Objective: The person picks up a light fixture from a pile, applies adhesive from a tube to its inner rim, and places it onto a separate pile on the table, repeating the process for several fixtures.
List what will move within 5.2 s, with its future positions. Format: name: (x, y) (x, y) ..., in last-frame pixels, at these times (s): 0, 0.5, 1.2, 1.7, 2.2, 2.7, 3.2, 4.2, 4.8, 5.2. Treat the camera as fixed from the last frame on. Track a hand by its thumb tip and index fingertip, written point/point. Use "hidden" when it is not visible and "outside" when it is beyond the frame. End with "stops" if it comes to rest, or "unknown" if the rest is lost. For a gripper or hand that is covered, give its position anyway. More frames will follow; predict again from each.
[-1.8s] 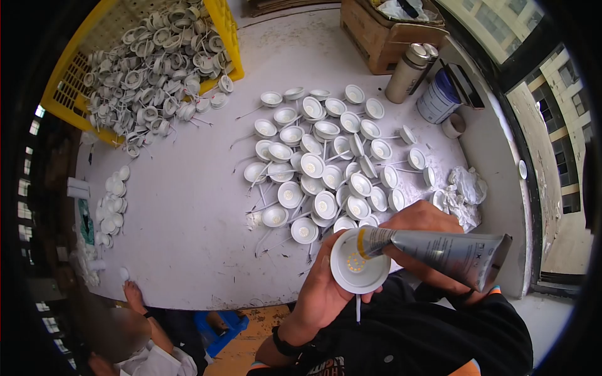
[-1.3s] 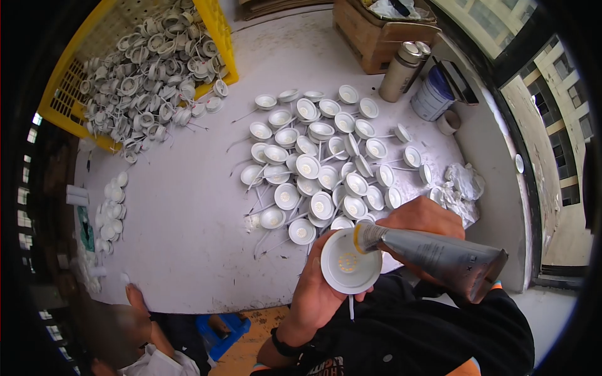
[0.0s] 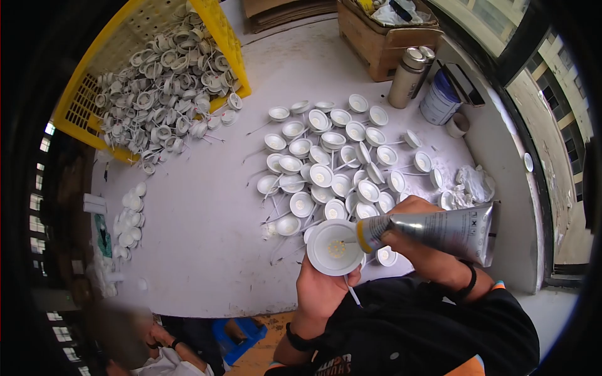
silver adhesive tube: (433, 232) (423, 220) (426, 214) (440, 218) (443, 240) (436, 247) (434, 258) (424, 251) (443, 206) (439, 208)
white round light fixture: (335, 247) (218, 251) (176, 267) (176, 267) hidden hidden hidden hidden hidden hidden
white round light fixture: (288, 225) (288, 225) (281, 227) (277, 240) (353, 256) (346, 258) (349, 259) (397, 214) (286, 233) (236, 247)
left hand: (305, 246)/(336, 231) (220, 246)/(237, 243) (282, 225)/(275, 232) (275, 242)/(288, 237) (324, 251)/(347, 236) (328, 254)/(356, 237) (330, 256)/(359, 240) (322, 248)/(344, 227) (254, 240)/(279, 227) (223, 246)/(229, 248)
right hand: (383, 239)/(385, 229) (389, 231)/(397, 224) (394, 222)/(397, 213) (399, 231)/(402, 217) (396, 246)/(396, 238) (388, 249)/(387, 238) (387, 257)/(386, 237) (381, 248)/(375, 238) (410, 221)/(406, 210) (404, 220)/(405, 213)

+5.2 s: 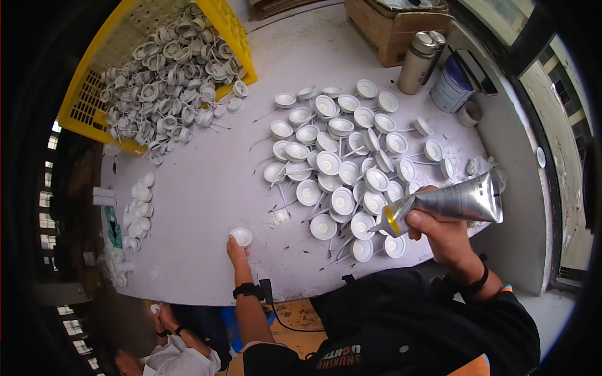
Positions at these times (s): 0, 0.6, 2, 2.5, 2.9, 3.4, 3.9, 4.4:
silver adhesive tube: (447, 204) (442, 210) (439, 243) (432, 252) (430, 260) (435, 269) (420, 255) (448, 229)
white round light fixture: (241, 237) (221, 242) hidden hidden hidden hidden hidden hidden
white round light fixture: (324, 227) (322, 226) (356, 256) (355, 260) (354, 260) (347, 253) (352, 246) (329, 245)
left hand: (230, 234)/(236, 236) (321, 224)/(309, 223) (326, 247)/(361, 233) (326, 251)/(363, 236) (328, 251)/(364, 237) (317, 249)/(346, 229) (319, 244)/(356, 229) (302, 242)/(332, 225)
right hand: (410, 216)/(411, 208) (406, 220)/(409, 213) (390, 244)/(390, 234) (384, 251)/(384, 235) (382, 250)/(386, 240) (408, 262)/(396, 238) (375, 256)/(370, 243) (394, 246)/(395, 228)

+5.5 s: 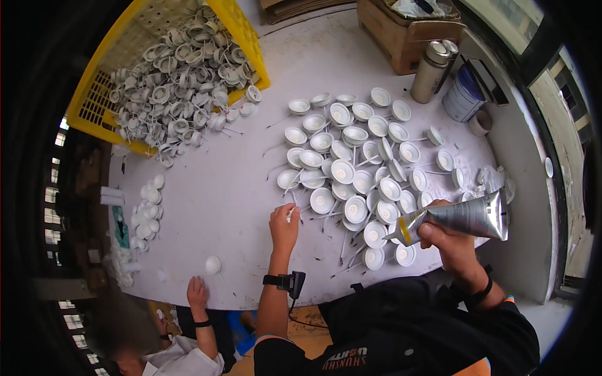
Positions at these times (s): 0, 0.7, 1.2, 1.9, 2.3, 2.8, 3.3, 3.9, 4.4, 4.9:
silver adhesive tube: (456, 219) (465, 216) (463, 237) (452, 251) (450, 262) (453, 268) (440, 248) (450, 218) (439, 197) (442, 193)
white round light fixture: (322, 200) (296, 226) (373, 249) (386, 258) (380, 257) (372, 250) (378, 249) (280, 235) (229, 233) (224, 235)
left hand: (293, 210)/(290, 207) (288, 226)/(309, 220) (343, 244)/(367, 228) (351, 255)/(376, 234) (346, 255)/(371, 233) (338, 251)/(357, 229) (346, 249)/(366, 227) (261, 239)/(281, 229) (228, 230)/(222, 233) (285, 183)/(286, 190)
right hand: (420, 229)/(423, 223) (430, 227)/(433, 218) (416, 249)/(418, 231) (409, 252)/(410, 241) (415, 253)/(411, 229) (416, 273)/(409, 259) (401, 242)/(402, 235) (412, 228)/(415, 221) (403, 207)/(408, 204) (404, 202)/(408, 198)

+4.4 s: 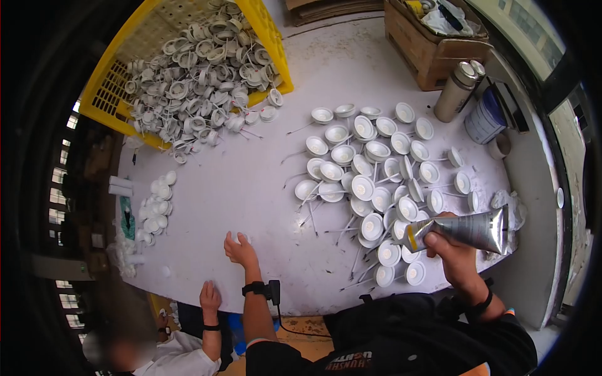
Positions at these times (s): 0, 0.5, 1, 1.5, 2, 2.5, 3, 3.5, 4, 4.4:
silver adhesive tube: (461, 230) (465, 227) (467, 257) (462, 279) (456, 287) (455, 291) (457, 302) (451, 284) (480, 256) (469, 237)
white round light fixture: (307, 190) (305, 190) (286, 244) (379, 293) (388, 290) (392, 291) (391, 295) (406, 291) (366, 283) (269, 245)
left hand: (239, 235)/(233, 237) (302, 193)/(302, 200) (273, 244)/(287, 233) (342, 274)/(375, 255) (356, 276)/(391, 266) (359, 277)/(393, 266) (349, 277)/(379, 261) (362, 274)/(392, 259) (330, 261)/(357, 245) (254, 239)/(267, 239)
right hand: (427, 237)/(430, 233) (428, 233)/(431, 228) (427, 263)/(428, 254) (418, 280)/(421, 267) (415, 279)/(417, 271) (415, 283)/(414, 270) (432, 294)/(431, 272) (411, 280)/(412, 273) (443, 266)/(444, 247) (434, 246)/(436, 240)

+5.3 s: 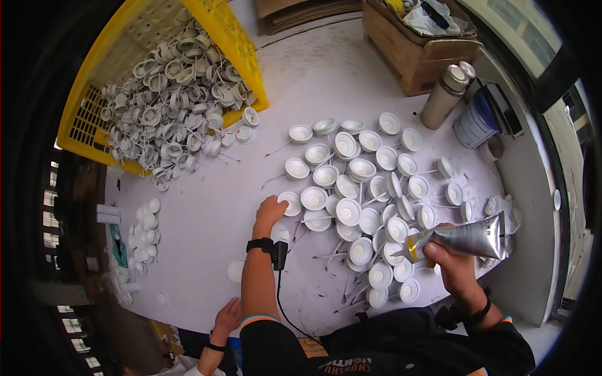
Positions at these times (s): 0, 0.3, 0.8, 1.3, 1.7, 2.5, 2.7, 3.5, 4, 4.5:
silver adhesive tube: (459, 239) (466, 256) (464, 306) (453, 319) (450, 323) (442, 331) (440, 319) (453, 263) (453, 224) (464, 213)
white round light fixture: (289, 203) (274, 240) (368, 323) (381, 335) (380, 336) (378, 346) (382, 341) (242, 270) (198, 310) (198, 310)
white round light fixture: (313, 198) (313, 198) (313, 198) (313, 198) (313, 198) (313, 198) (313, 198) (313, 198) (312, 199) (287, 198)
left hand: (285, 204)/(278, 203) (267, 235)/(280, 229) (334, 297)/(357, 278) (350, 310)/(379, 288) (351, 312)/(380, 288) (342, 310)/(360, 282) (350, 311)/(373, 284) (233, 261)/(237, 260) (308, 198)/(300, 201) (286, 199)/(288, 199)
right hand: (426, 248)/(429, 243) (428, 267)/(429, 258) (420, 307)/(424, 295) (409, 314)/(411, 310) (410, 315)/(409, 305) (400, 340)/(406, 325) (400, 317)/(397, 310) (416, 272)/(421, 265) (425, 231)/(423, 230) (439, 217)/(436, 219)

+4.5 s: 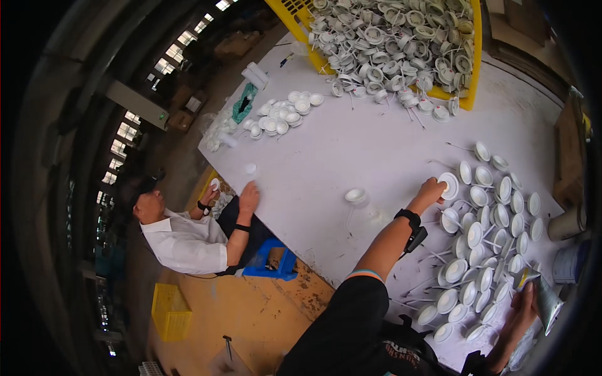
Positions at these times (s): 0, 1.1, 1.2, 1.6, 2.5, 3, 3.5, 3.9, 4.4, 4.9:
silver adhesive tube: (542, 295) (509, 356) (510, 355) (507, 355) (503, 358) (496, 368) (501, 347) (527, 331) (530, 309) (538, 294)
white round light fixture: (448, 186) (483, 323) (482, 323) (481, 322) (477, 320) (478, 311) (477, 312) (457, 270) (363, 194) (357, 186)
left hand: (444, 187)/(442, 188) (463, 300)/(480, 301) (463, 300)/(480, 301) unknown
right hand: (531, 285)/(528, 286) (495, 332)/(498, 327) (497, 330)/(501, 325) (493, 329)/(501, 322) (495, 334)/(511, 317) (482, 354)/(498, 335) (493, 324)/(503, 312) (511, 319)/(513, 311) (514, 298)/(511, 298) (523, 284)/(521, 284)

